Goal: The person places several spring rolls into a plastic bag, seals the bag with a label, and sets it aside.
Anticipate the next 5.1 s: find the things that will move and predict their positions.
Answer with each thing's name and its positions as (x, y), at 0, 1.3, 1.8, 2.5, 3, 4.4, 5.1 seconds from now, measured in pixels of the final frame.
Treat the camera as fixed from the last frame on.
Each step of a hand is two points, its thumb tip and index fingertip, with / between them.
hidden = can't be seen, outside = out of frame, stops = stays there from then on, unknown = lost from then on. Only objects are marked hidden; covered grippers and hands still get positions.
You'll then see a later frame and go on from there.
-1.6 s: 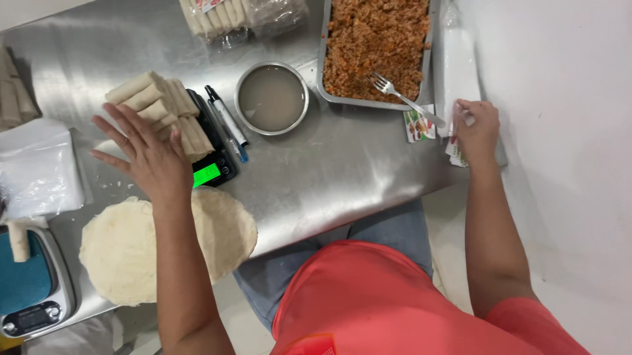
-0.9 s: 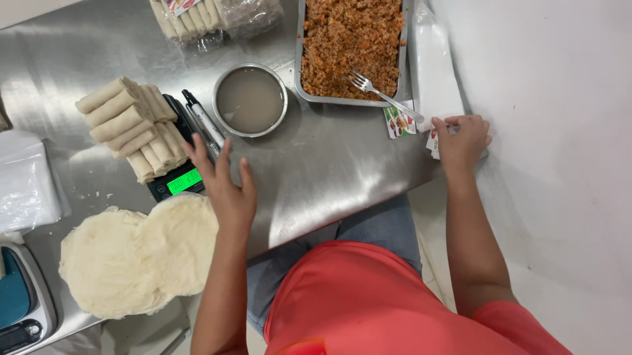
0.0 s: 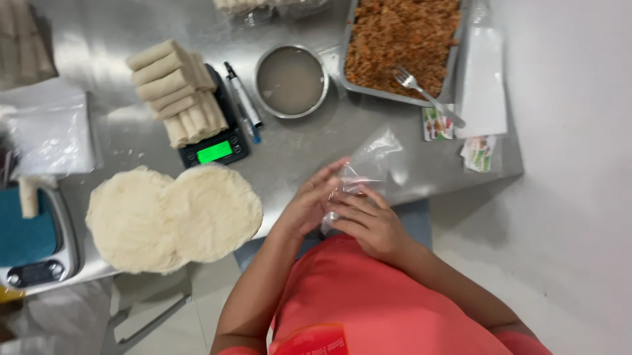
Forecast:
clear plastic bag: (363, 173) (315, 200) (317, 203) (322, 207) (333, 207) (341, 199) (325, 195)
left hand: (336, 181)/(346, 158) (319, 189)/(319, 189) (323, 194)/(309, 199) (328, 204)/(304, 197) (326, 203)/(316, 198) (377, 228)/(379, 221) (344, 225)/(362, 186)
right hand: (340, 227)/(330, 223) (320, 182)/(320, 182) (329, 190)/(322, 185) (342, 203)/(342, 203) (340, 202)/(343, 197) (346, 199)/(345, 199) (316, 183)/(299, 176)

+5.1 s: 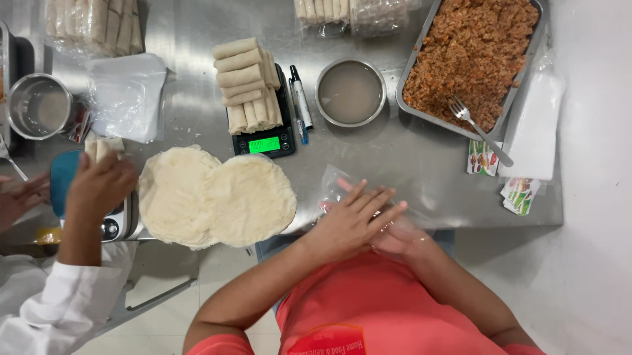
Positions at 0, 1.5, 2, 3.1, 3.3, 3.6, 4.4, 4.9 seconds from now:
clear plastic bag: (360, 209) (311, 183) stops
bunch of spring rolls: (240, 71) (254, 64) (400, 173) (385, 196) (365, 199) (360, 200) (362, 192) (375, 203)
bunch of spring rolls: hidden (257, 74) (409, 171) stops
left hand: (373, 242)/(403, 207) (240, 41)/(232, 34) (412, 146)/(411, 149) (391, 205)/(385, 186) (392, 201)/(389, 184) (375, 180)/(382, 175) (372, 176)/(378, 173) (395, 200)/(388, 188)
right hand: (355, 195)/(339, 186) (264, 42)/(263, 37) (410, 178)/(421, 166) (385, 215)/(400, 192) (374, 220)/(383, 200) (414, 184)/(420, 170) (429, 172)/(436, 159) (404, 208)/(406, 189)

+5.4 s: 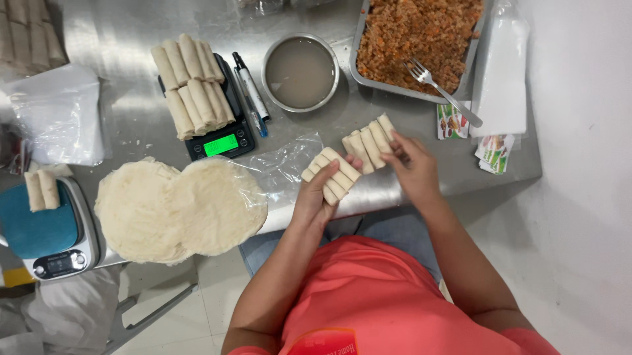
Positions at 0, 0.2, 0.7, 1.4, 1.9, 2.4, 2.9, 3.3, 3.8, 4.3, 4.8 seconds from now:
clear plastic bag: (278, 172) (278, 172) (278, 172) (278, 172) (281, 170) (282, 164) (282, 169) (286, 179) (302, 174) (299, 186) (306, 166)
bunch of spring rolls: (332, 176) (334, 177) (343, 191) (336, 183) (367, 163) (354, 199) (351, 182) (350, 189) (394, 176) (365, 211) (364, 181)
left hand: (340, 161)/(343, 153) (344, 166)/(348, 154) (357, 193)/(350, 188) (336, 163)/(344, 165) (321, 166)/(320, 165) (333, 181)/(331, 176) (336, 190)/(334, 186) (329, 185)/(324, 181) (335, 191)/(332, 187) (356, 196)/(354, 191) (358, 188)/(355, 183)
right hand: (380, 154)/(390, 133) (395, 151)/(399, 136) (376, 193)/(375, 176) (347, 212)/(348, 159) (376, 183)/(384, 142) (357, 220)/(368, 178) (351, 211)/(360, 170) (358, 216)/(362, 174) (401, 202)/(416, 161) (367, 228)/(369, 182) (361, 211)/(377, 174)

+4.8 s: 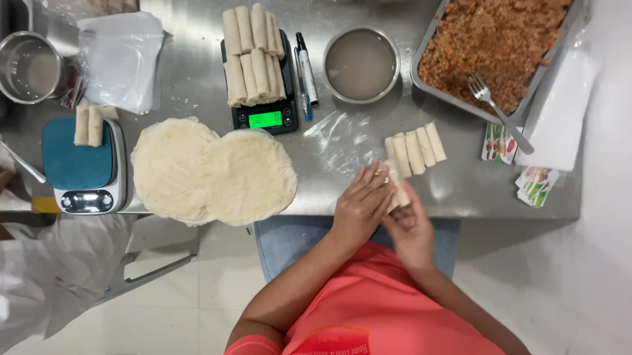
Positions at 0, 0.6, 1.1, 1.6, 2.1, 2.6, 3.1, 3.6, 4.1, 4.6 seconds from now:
clear plastic bag: (348, 158) (385, 168) (369, 188) (364, 184) (358, 183) (365, 192) (366, 184) (361, 180) stops
bunch of spring rolls: (396, 187) (377, 154) (360, 179) (352, 169) (345, 169) (350, 174) (358, 160) (353, 162) stops
left hand: (395, 190)/(395, 184) (398, 226)/(399, 222) (337, 192)/(337, 193) (329, 191)/(334, 197) (386, 221)/(379, 221) (349, 178)/(338, 181) (362, 163)/(354, 137) (336, 179)/(334, 192) (327, 167)/(326, 170) (327, 166)/(324, 170)
right hand: (386, 216)/(410, 183) (386, 176)/(406, 148) (368, 201)/(391, 168) (369, 199)/(381, 168) (363, 220)/(379, 176) (377, 203)/(380, 183) (368, 203)/(365, 185) (353, 200)/(356, 197) (349, 195)/(345, 184) (347, 194)/(347, 189)

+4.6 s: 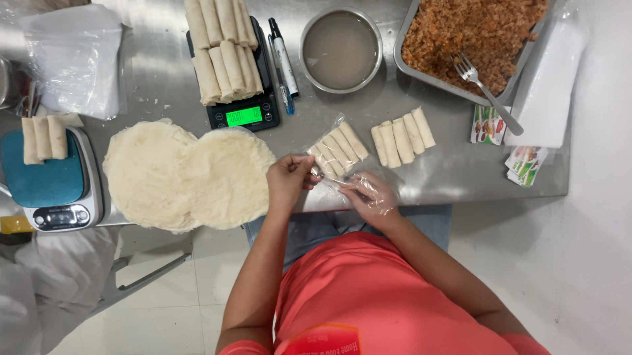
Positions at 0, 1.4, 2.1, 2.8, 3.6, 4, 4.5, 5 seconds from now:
bunch of spring rolls: (338, 150) (339, 146) (339, 146) (339, 146) (339, 146) (339, 146) (340, 144) (349, 138)
single spring roll: hidden (392, 145) (410, 217) (342, 190) (345, 178) (331, 176) (317, 161) (313, 166)
left hand: (313, 158)/(310, 162) (395, 146)/(384, 116) (375, 206)/(373, 202) (323, 165)/(321, 171) (321, 175)/(324, 177) (362, 206)/(357, 206) (349, 201)/(344, 207) (337, 164)/(337, 144)
right hand: (336, 187)/(335, 181) (406, 157)/(407, 146) (419, 226)/(415, 214) (348, 195)/(348, 178) (351, 185)/(357, 181) (352, 192)/(345, 180) (343, 195)/(335, 185) (354, 188)/(349, 173)

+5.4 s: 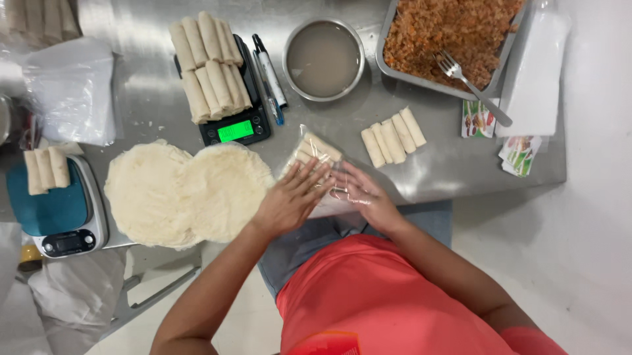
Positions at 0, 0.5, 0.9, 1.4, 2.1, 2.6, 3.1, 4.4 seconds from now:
bunch of spring rolls: (393, 137) (398, 130) (387, 141) (369, 161) (366, 166) (350, 159) (358, 169) (359, 176)
left hand: (323, 198)/(337, 176) (391, 141)/(375, 113) (391, 154)/(383, 138) (383, 167)/(377, 155) (387, 156)/(382, 144) (357, 145)/(362, 141) (382, 164)/(370, 177) (377, 170)/(368, 176)
right hand: (351, 187)/(345, 162) (411, 132)/(416, 124) (394, 157)/(404, 134) (373, 183)/(382, 159) (392, 166)/(395, 150) (396, 148)/(399, 131) (379, 178)/(382, 157) (383, 182)/(388, 161)

